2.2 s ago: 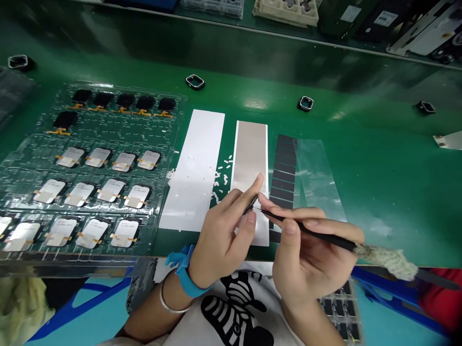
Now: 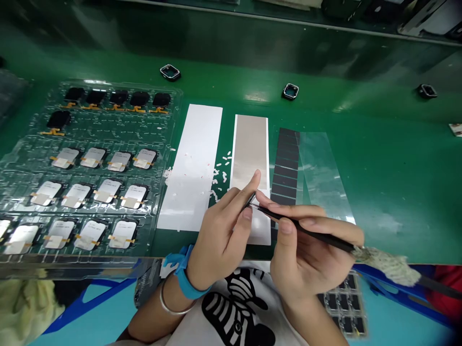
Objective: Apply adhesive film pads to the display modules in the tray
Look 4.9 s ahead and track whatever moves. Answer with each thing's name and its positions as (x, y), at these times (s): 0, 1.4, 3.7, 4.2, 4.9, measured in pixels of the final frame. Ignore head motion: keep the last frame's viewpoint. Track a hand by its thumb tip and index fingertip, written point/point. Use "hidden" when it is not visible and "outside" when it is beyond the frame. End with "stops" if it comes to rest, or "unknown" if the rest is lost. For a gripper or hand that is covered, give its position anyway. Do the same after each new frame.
black tweezers with wrapped grip: (332, 240) (329, 231) hidden (347, 224) (277, 230)
display module with orange flex cable: (248, 202) (247, 203) hidden hidden outside
display module with orange flex cable: (58, 119) (58, 119) (54, 118) (116, 149) (236, 208)
left hand: (249, 208)/(259, 172) (252, 209)/(260, 174) (40, 118)/(38, 114) (66, 109)/(60, 84) (246, 202)/(248, 206)
right hand: (276, 220)/(310, 228) (286, 217)/(315, 222) unknown

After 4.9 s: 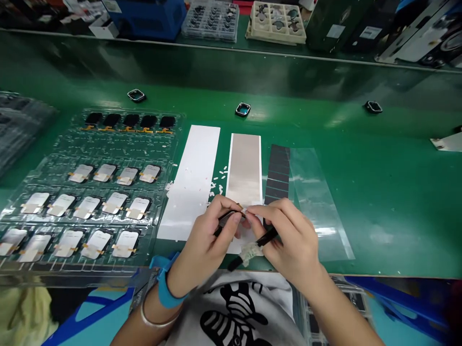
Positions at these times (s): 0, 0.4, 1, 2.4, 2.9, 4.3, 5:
black tweezers with wrapped grip: (266, 238) (258, 247) (249, 206) (264, 212) (267, 192) (315, 207) (305, 222)
display module with orange flex cable: (228, 218) (225, 217) (225, 228) (217, 214) (223, 213) (233, 220) (227, 213)
beige adhesive film pad: hidden hidden hidden hidden hidden (260, 208) (244, 214)
left hand: (238, 213)/(241, 217) (236, 215)/(240, 215) (239, 226)/(242, 225) (224, 212)/(224, 209) (227, 212)/(226, 213) (241, 221)/(242, 218) (229, 208)/(231, 203)
right hand: (256, 216)/(248, 212) (250, 217)/(240, 208) (244, 201)/(233, 199) (225, 210)/(229, 215) (243, 190)/(240, 200) (297, 203)/(305, 203) (282, 216)/(292, 218)

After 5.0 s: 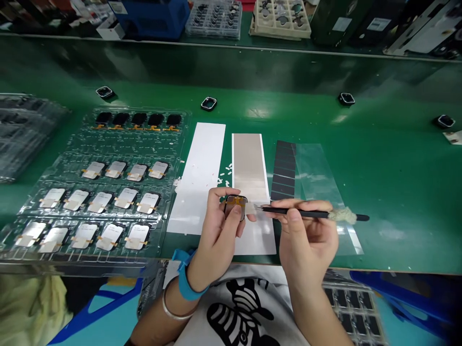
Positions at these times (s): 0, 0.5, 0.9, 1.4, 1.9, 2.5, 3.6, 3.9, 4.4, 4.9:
black tweezers with wrapped grip: (314, 214) (303, 218) (303, 220) (304, 220) (303, 220) (345, 218) (336, 225) (369, 246) (330, 234) (322, 232)
display module with orange flex cable: (235, 206) (237, 207) (238, 207) (238, 206) (237, 208) (243, 214) (260, 228) (257, 218) (250, 208) (249, 206)
beige adhesive film pad: (252, 208) (241, 202) (242, 202) (242, 201) (241, 203) hidden hidden hidden hidden hidden
thin black adhesive strip: hidden hidden hidden hidden hidden hidden (283, 225) (285, 228) (257, 210) hidden
left hand: (237, 202)/(239, 197) (234, 201)/(239, 199) (234, 202)/(240, 199) (234, 201)/(239, 199) (234, 202)/(239, 200) (256, 214)/(248, 213) (269, 230)/(268, 228) (265, 222)/(273, 216) (258, 213)/(267, 183) (254, 212)/(261, 180)
right hand: (290, 210)/(300, 211) (275, 208)/(290, 212) (273, 208)/(287, 212) (272, 209)/(287, 213) (273, 209)/(287, 213) (307, 211)/(320, 212) (303, 221)/(315, 221) (318, 234)/(349, 238) (281, 221)/(307, 223) (279, 220)/(303, 220)

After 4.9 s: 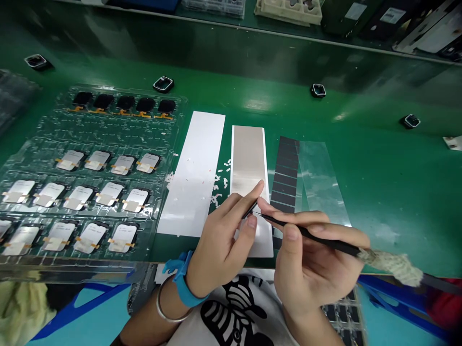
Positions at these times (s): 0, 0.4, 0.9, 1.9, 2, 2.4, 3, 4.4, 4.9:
black tweezers with wrapped grip: (336, 245) (337, 246) (335, 241) (334, 250) (334, 250) (334, 250) (332, 252) hidden (327, 227)
left hand: (255, 215)/(265, 180) (255, 216)/(264, 181) (256, 215)/(264, 179) (253, 213)/(262, 178) (253, 213)/(262, 179) (253, 215)/(262, 180) (252, 214)/(268, 180) (54, 99)/(47, 93) (85, 96)/(70, 82)
right hand: (283, 226)/(314, 232) (281, 226)/(309, 230) (286, 225)/(313, 229) (275, 228)/(310, 237) (274, 228)/(307, 236) (276, 228)/(306, 236) (273, 231)/(306, 236) unknown

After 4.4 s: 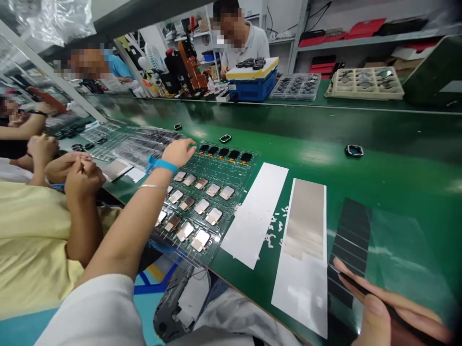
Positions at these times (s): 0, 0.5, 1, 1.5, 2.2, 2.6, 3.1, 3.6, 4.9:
black tweezers with wrapped grip: hidden (408, 324) (410, 336) (322, 302) (299, 301) (305, 232) (302, 228) (313, 235) (307, 241)
display module with orange flex cable: hidden hidden (247, 222) (274, 254) (272, 252) (283, 270) (261, 242) (263, 239) (265, 241)
left hand: (195, 149)/(193, 145) (206, 147)/(202, 140) (248, 224)/(243, 220) (289, 257)/(285, 255) (283, 253)/(286, 254) (290, 273)/(294, 276) (266, 240)/(263, 240) (270, 237)/(266, 238) (272, 242)/(267, 236)

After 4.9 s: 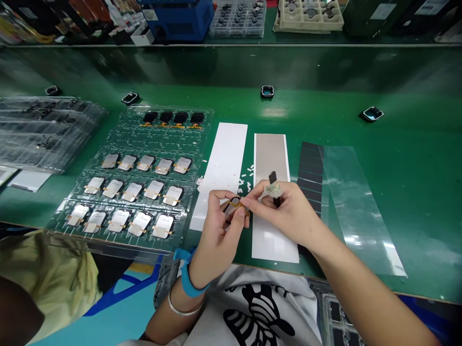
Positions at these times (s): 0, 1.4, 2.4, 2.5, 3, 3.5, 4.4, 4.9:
black tweezers with wrapped grip: (275, 192) (327, 206) (329, 209) (328, 206) (329, 206) (323, 207) (358, 222) (349, 226)
display module with orange flex cable: (235, 207) (277, 240) (278, 238) (278, 238) (266, 227) (263, 208) (265, 216) (264, 213)
beige adhesive film pad: hidden (267, 203) (269, 203) (270, 203) (271, 205) (272, 208) (286, 211) (275, 216)
left hand: (242, 205)/(236, 200) (267, 244)/(277, 246) (271, 242)/(278, 238) (271, 242)/(278, 237) (268, 229)/(274, 225) (267, 211)/(268, 211) (274, 213)/(268, 210) (267, 211)/(266, 207)
right hand: (243, 200)/(250, 213) (295, 202)/(301, 203) (299, 203)/(306, 205) (297, 204)/(305, 204) (298, 201)/(306, 202) (293, 203)/(298, 207) (333, 213)/(335, 212) (313, 216)/(323, 218)

